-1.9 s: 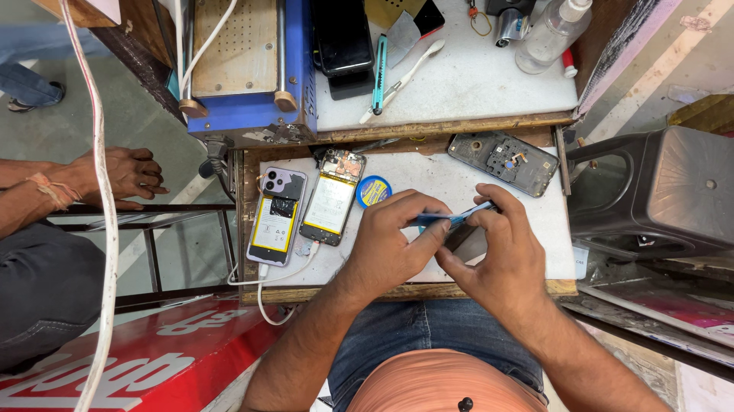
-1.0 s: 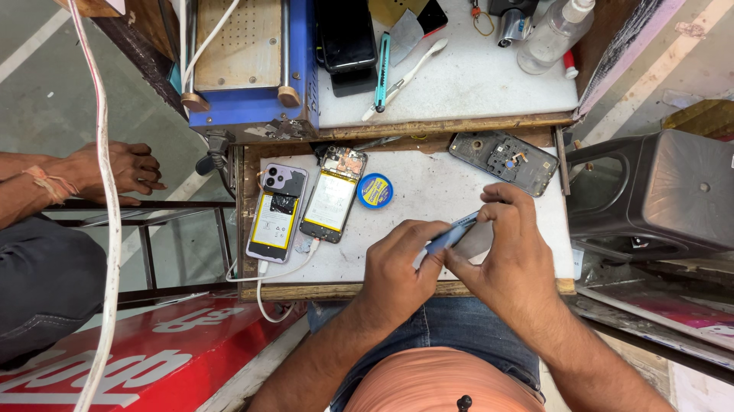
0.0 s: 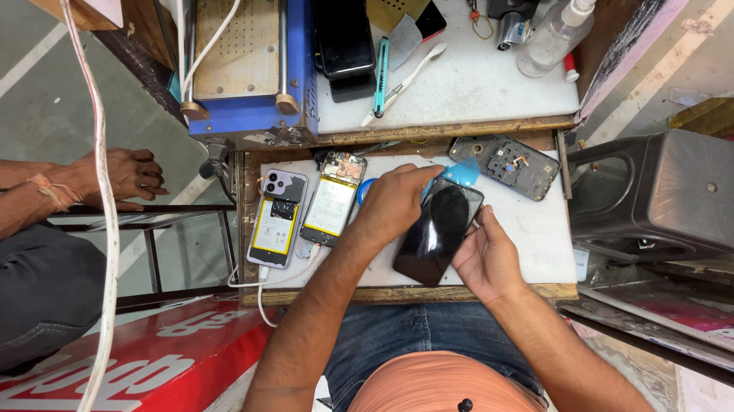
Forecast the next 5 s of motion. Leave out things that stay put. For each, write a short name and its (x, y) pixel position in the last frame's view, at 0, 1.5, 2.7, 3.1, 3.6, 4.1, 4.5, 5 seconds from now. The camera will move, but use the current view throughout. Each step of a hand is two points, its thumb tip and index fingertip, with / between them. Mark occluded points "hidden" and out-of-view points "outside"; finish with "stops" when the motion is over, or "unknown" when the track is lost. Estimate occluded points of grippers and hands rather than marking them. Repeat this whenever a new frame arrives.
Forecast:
thin blue plastic card: (460, 173) (452, 191) stops
small round blue tin with yellow label: (367, 192) hidden (353, 223) (386, 200) stops
left hand: (420, 186)/(440, 166) (392, 276)/(403, 262) (376, 234)/(367, 223) (397, 214)/(415, 197) (393, 218)/(412, 204) (399, 213)/(414, 204) (398, 210)/(411, 209) (399, 209)/(412, 210)
right hand: (487, 205)/(464, 199) (405, 295)/(400, 235) (507, 260)/(507, 272) (483, 215)/(480, 191) (469, 244)/(470, 200) (469, 247)/(475, 217) (468, 245)/(476, 218) (470, 245)/(483, 223)

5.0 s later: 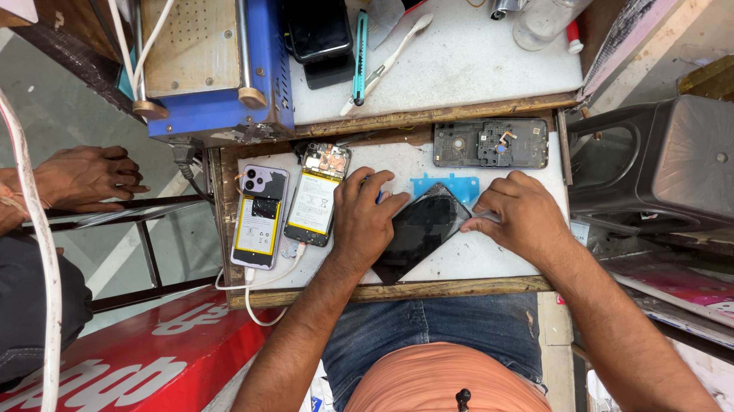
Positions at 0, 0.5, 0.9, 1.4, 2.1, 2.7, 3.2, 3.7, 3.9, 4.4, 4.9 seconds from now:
small round blue tin with yellow label: (376, 196) (374, 194) (366, 188) (368, 187) (365, 188) (368, 189) (362, 190) (364, 194) stops
left hand: (391, 199)/(404, 199) (388, 198)/(401, 199) (385, 200)/(393, 207) (390, 196)/(405, 196) (385, 197)/(393, 204) (391, 199)/(398, 205) (396, 207)/(393, 186) (454, 235)/(431, 183) (459, 229)/(434, 176) stops
right hand: (466, 233)/(479, 209) (464, 231)/(481, 211) (462, 230)/(471, 202) (462, 227)/(498, 217) (461, 224)/(486, 204) (462, 221)/(501, 212) (475, 206)/(491, 204) (476, 207)/(497, 214) (477, 210)/(498, 217) (497, 232)/(521, 243) (515, 267)/(537, 279)

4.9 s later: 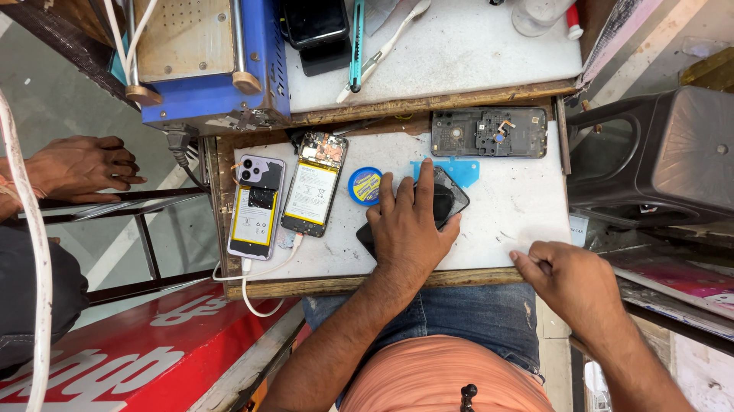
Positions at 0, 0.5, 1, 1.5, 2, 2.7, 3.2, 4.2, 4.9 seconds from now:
black smartphone with cracked screen: (415, 213) (415, 214) (415, 214) (416, 217) (423, 194) (437, 206) (435, 208) (448, 217) (448, 217)
thin blue plastic card: (445, 169) (445, 169) (445, 169) (445, 169) (400, 144) (396, 165) (395, 167) (404, 160) (403, 163)
small round blue tin with yellow label: (367, 185) (377, 182) (385, 182) (385, 182) (374, 182) (346, 209) (331, 246) (337, 264) (337, 264)
left hand: (455, 221)/(427, 163) (456, 221)/(426, 163) (458, 220)/(427, 158) (385, 228)/(366, 203) (396, 212)/(381, 177) (361, 225)/(361, 200) (347, 257)/(343, 233) (396, 224)/(420, 161) (396, 225)/(425, 165)
right hand: (513, 258)/(535, 270) (515, 288)/(539, 305) (507, 317)/(530, 335) (466, 246)/(476, 223) (413, 240)/(449, 173) (446, 248)/(465, 182) (447, 252)/(463, 187) (632, 136)/(595, 155) (470, 169)/(475, 167)

